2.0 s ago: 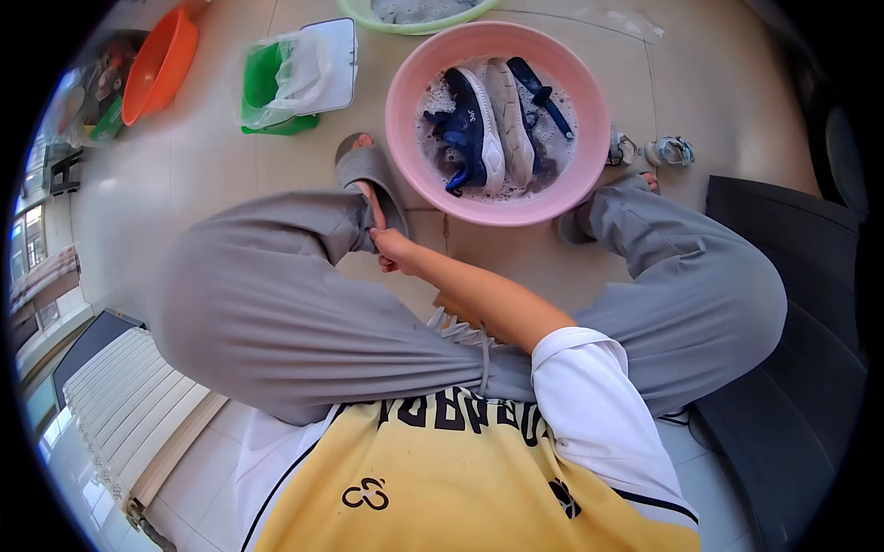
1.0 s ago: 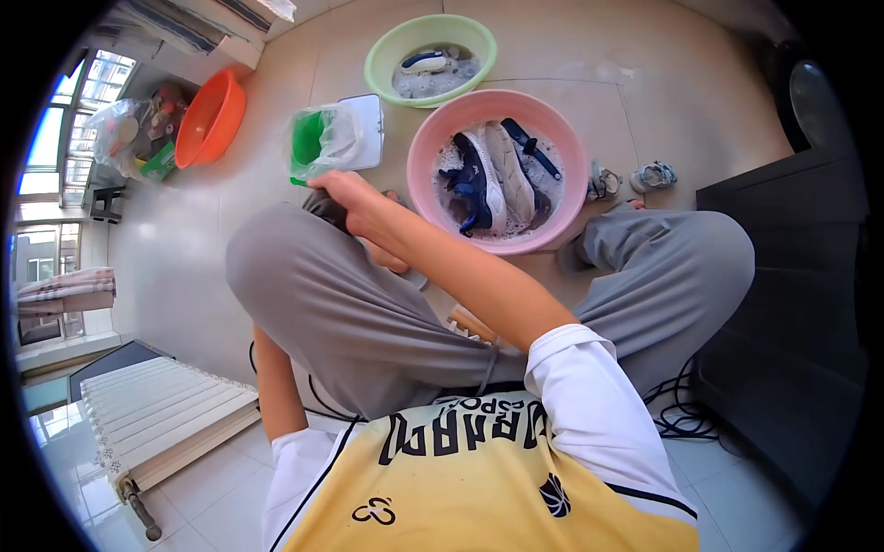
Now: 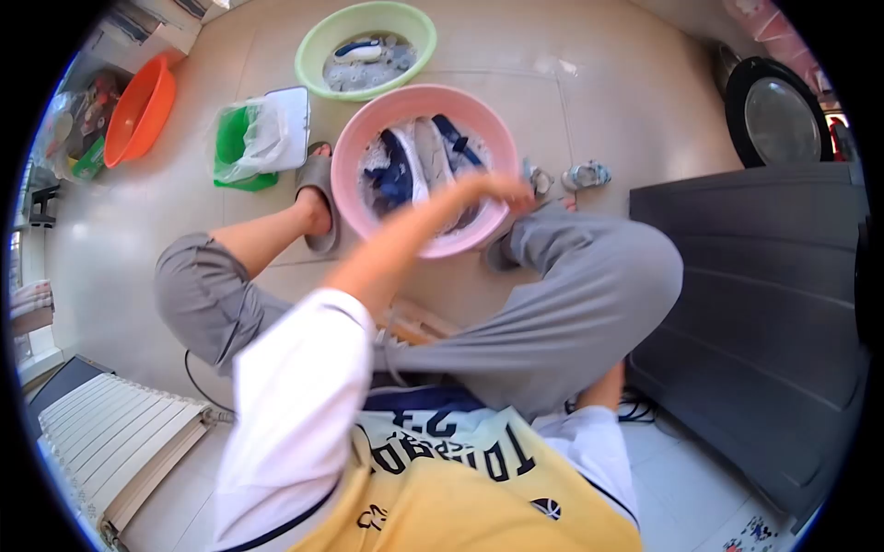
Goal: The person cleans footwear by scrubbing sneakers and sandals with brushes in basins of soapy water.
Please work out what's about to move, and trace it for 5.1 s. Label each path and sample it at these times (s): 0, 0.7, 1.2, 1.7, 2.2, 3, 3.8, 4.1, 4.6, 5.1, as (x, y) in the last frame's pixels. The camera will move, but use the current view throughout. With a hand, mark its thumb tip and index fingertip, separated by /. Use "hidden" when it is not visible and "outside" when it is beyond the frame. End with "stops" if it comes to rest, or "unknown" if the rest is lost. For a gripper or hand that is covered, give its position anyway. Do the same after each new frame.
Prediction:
pair of navy sneakers with white soles: (412, 166) (412, 166) (412, 166) (412, 166) (412, 166) (413, 158) (431, 165) (426, 162) stops
left hand: (530, 198)/(533, 204) (512, 235)/(514, 237) (617, 225)/(598, 230) (622, 218)/(602, 221) (537, 364)/(520, 353) (436, 194)/(382, 189) (409, 182)/(413, 172) (397, 179)/(408, 164) (396, 171)/(416, 161) (394, 170)/(421, 158)
right hand: (638, 259)/(624, 254) (603, 307)/(592, 301) (679, 303)/(664, 285) (636, 223)/(620, 225) (562, 376)/(572, 380) (429, 184)/(461, 170) (472, 161)/(467, 169) (481, 157)/(467, 162) (475, 156)/(458, 158) (472, 156)/(452, 152)

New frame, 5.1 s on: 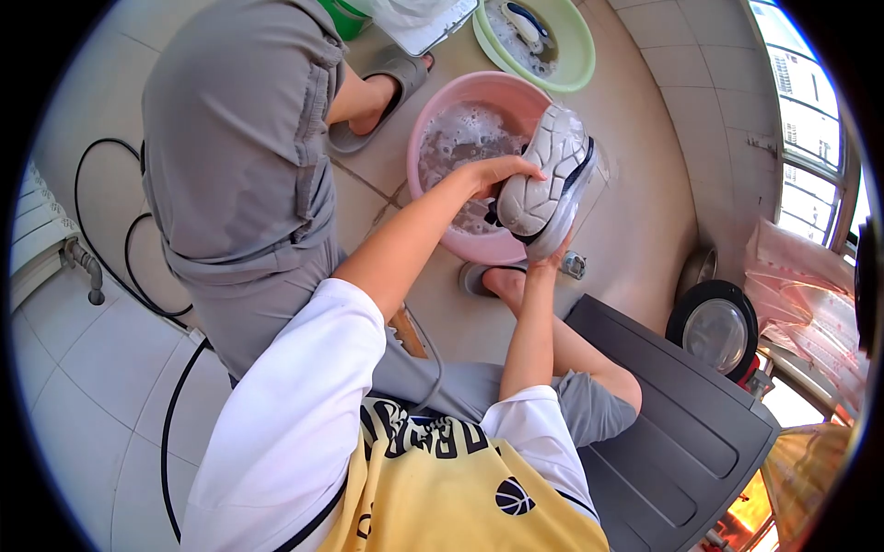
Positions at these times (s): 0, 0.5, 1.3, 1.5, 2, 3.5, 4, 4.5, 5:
pair of navy sneakers with white soles: (547, 179) (548, 180) (564, 190) (560, 187) (583, 168) (594, 185) (668, 215) (651, 248) (611, 190)
left hand: (547, 177)/(549, 179) (549, 183)/(549, 183) (561, 180)/(561, 191) (555, 177)/(547, 174) (574, 171)/(546, 145) (560, 160)/(557, 163) (658, 189)/(620, 171) (632, 221)/(620, 219) (585, 130)/(581, 128)

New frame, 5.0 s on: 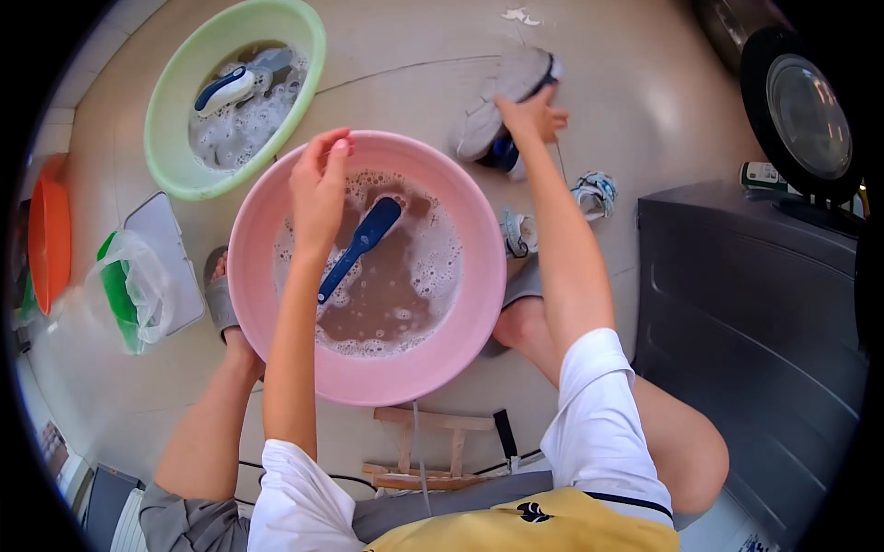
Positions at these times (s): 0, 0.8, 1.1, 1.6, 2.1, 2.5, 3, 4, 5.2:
blue and white child's sandal: (518, 232) (521, 230) (553, 268) outside (406, 547) outside (430, 549) (530, 458) (364, 251)
left hand: (341, 142)/(346, 132) (359, 270)/(359, 252) (525, 379)/(529, 346) outside (398, 546)/(374, 527) outside (361, 550)/(371, 537) (360, 272)/(341, 275) (364, 261)/(344, 249)
right hand: (493, 99)/(561, 88) (539, 232)/(539, 233) (591, 258)/(600, 238) outside outside/(394, 524) outside/(392, 523) (417, 537)/(387, 505) (572, 439)/(567, 403) (368, 252)/(382, 223)

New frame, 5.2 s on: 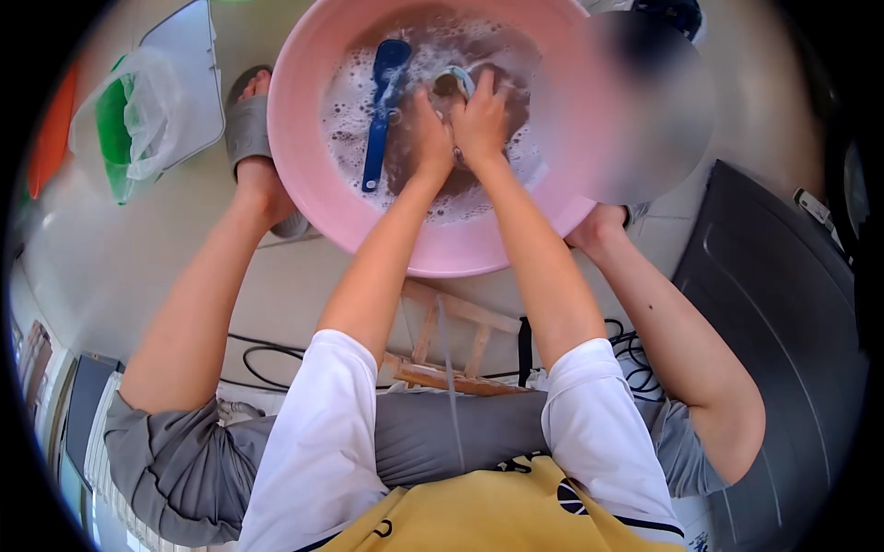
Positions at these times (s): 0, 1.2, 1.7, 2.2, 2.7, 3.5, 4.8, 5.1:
blue and white child's sandal: (453, 94) (457, 89) (421, 75) (436, 58) (435, 82) (420, 116) (417, 125) (386, 141)
blue and white child's sandal: hidden (734, 132) (506, 98) (498, 71) (500, 89) (488, 115) (479, 111) (500, 118)
left hand: (452, 103)/(427, 86) (421, 67)/(435, 87) (396, 57)/(392, 48) (457, 64)/(441, 37) (482, 98)/(432, 64) (452, 122)/(417, 88) (421, 125)/(402, 108) (365, 118)/(404, 113)
right hand: (456, 97)/(483, 71) (733, 133)/(729, 136) (477, 137)/(498, 143) (482, 86)/(495, 55) (495, 104)/(507, 106) (471, 109)/(503, 84) (478, 120)/(501, 92) (489, 135)/(501, 120)

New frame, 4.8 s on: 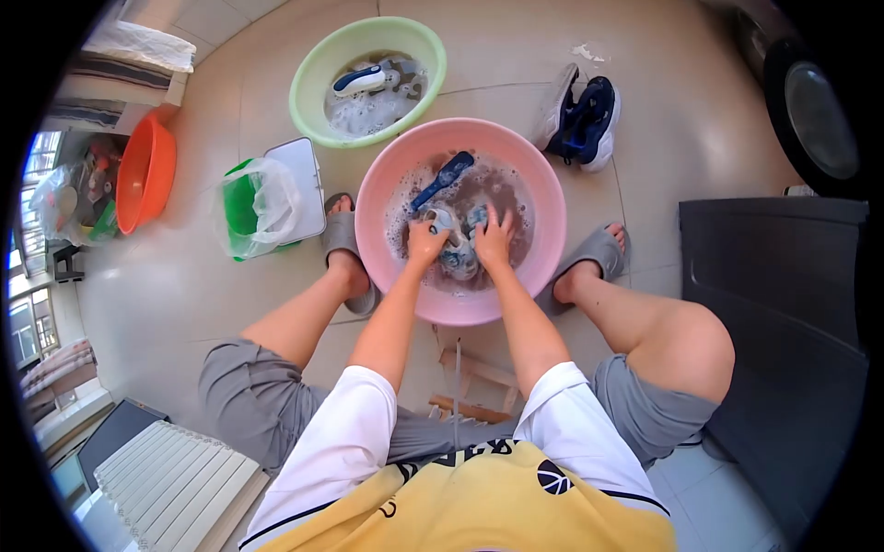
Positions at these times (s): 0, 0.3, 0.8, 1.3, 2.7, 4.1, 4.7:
blue and white child's sandal: (443, 235) (423, 240) (452, 230) (444, 235) (424, 239) (464, 218) (440, 199)
blue and white child's sandal: (481, 221) (488, 220) (494, 257) stops
long-handled blue scrub brush: (442, 181) (442, 181) (442, 181) (454, 176) (446, 208) (436, 170) (463, 248)
left hand: (445, 234)/(433, 224) (410, 227)/(432, 224) (432, 210)/(431, 206) (439, 199)/(432, 176) (441, 245)/(412, 240) (429, 188)/(447, 182) (406, 187)/(428, 185)
right hand: (478, 225)/(490, 205) (479, 230)/(487, 221) (470, 211)/(459, 208) (449, 227)/(470, 220) (440, 205)/(434, 196) (439, 185)/(431, 157) (460, 257)/(456, 228)

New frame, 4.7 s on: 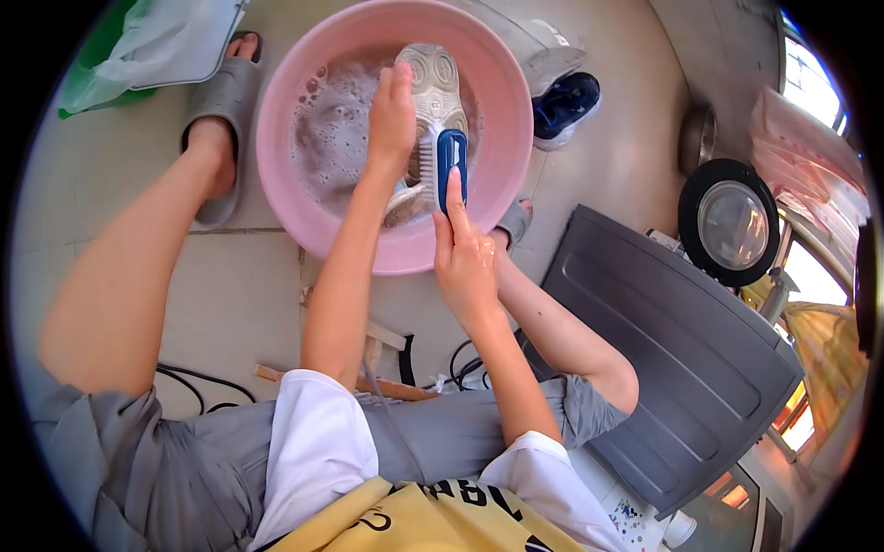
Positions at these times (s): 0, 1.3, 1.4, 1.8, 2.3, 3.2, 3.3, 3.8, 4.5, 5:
blue and white child's sandal: (431, 105) (409, 109) (412, 108) (411, 104) (432, 129) (443, 134) (452, 146) (425, 126) (432, 131) (447, 150)
long-handled blue scrub brush: (450, 190) (442, 99) (417, 181) (424, 167) (467, 115) (480, 130) (494, 77) (466, 157) (455, 195) (498, 109)
left hand: (398, 66)/(416, 77) (380, 59)/(397, 81) (376, 56)/(397, 72) (368, 62)/(404, 66) (399, 86)/(431, 98) (414, 73)/(442, 83) (418, 87)/(443, 96) (400, 66)/(424, 79) (404, 76)/(440, 88) (427, 94)/(450, 111)
right hand: (446, 202)/(461, 162) (432, 134)/(450, 90) (414, 207)/(427, 162) (427, 186)/(440, 141) (458, 152)/(474, 108) (474, 140)/(495, 100) (489, 96)/(501, 103) (464, 162)/(480, 177) (450, 201)/(478, 215) (490, 121)/(503, 152)

